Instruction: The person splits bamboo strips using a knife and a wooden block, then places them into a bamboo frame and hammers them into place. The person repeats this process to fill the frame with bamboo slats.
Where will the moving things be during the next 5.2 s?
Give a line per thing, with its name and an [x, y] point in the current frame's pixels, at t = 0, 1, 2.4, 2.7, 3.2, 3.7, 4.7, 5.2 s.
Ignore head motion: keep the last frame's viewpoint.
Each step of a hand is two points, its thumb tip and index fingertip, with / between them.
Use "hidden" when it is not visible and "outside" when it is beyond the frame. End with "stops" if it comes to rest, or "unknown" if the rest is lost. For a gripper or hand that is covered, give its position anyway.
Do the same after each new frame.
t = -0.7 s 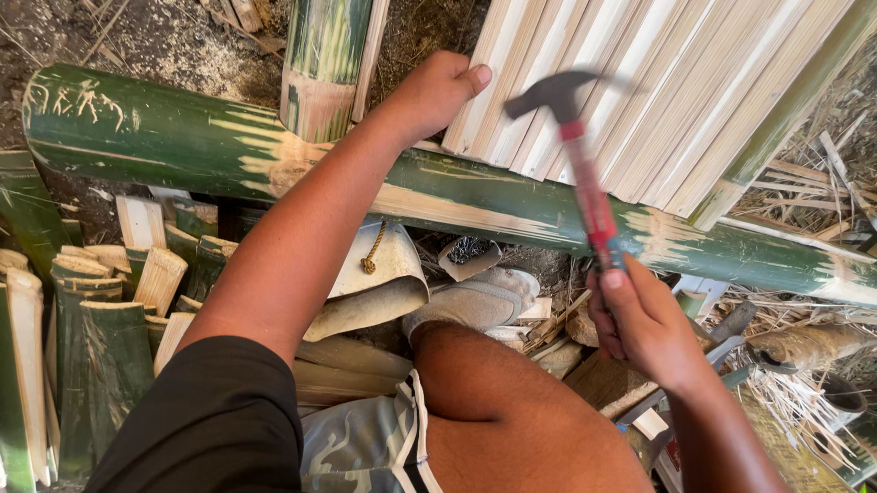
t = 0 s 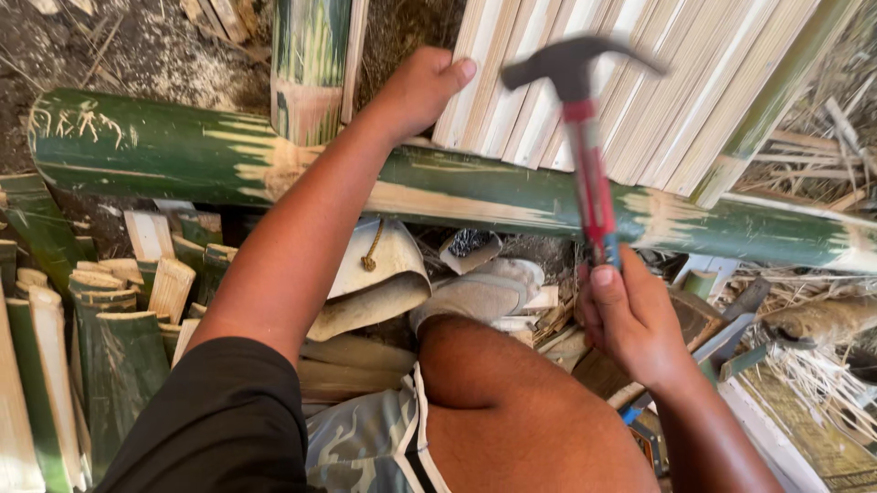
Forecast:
claw hammer with red handle: [586, 157] [522, 194] [602, 152] stops
green bamboo slat with pale inner side: hidden hidden [68, 422] [12, 475] outside outside [515, 13] [767, 128]
left hand: [470, 71]/[462, 98] [470, 79]/[453, 106] [70, 386]/[62, 369] [102, 473]/[46, 421] [525, 42]/[530, 21] [497, 31]/[500, 36] [495, 107]/[499, 91] [708, 308]/[721, 227]
right hand: [589, 261]/[581, 282] [566, 288]/[579, 296] [169, 482]/[153, 460] outside [516, 216]/[497, 213] [454, 187]/[448, 208] [460, 176]/[453, 207] [694, 345]/[720, 324]

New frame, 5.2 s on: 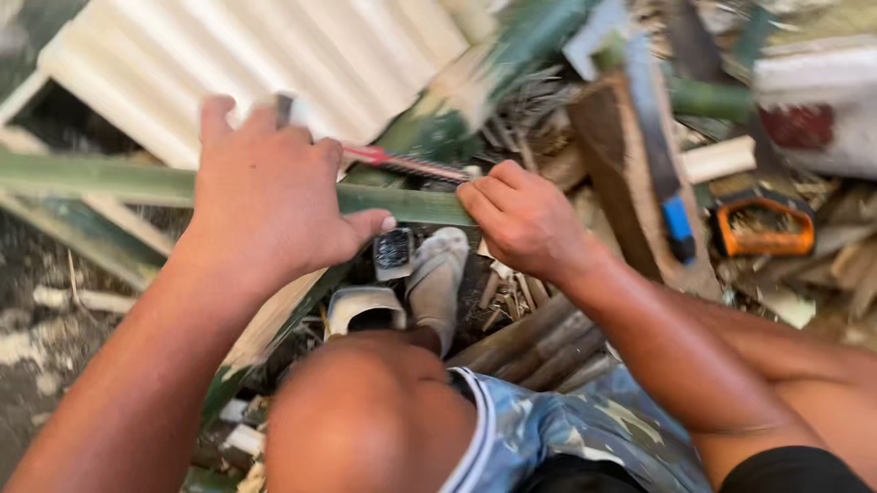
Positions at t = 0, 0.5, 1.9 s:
green bamboo slat with pale inner side: [178, 188] [552, 196] [571, 186]
left hand: [383, 227]/[326, 178] [624, 201]/[549, 192] [585, 188]/[535, 199]
right hand: [478, 216]/[461, 190] [661, 235]/[709, 211] [648, 217]/[645, 220]

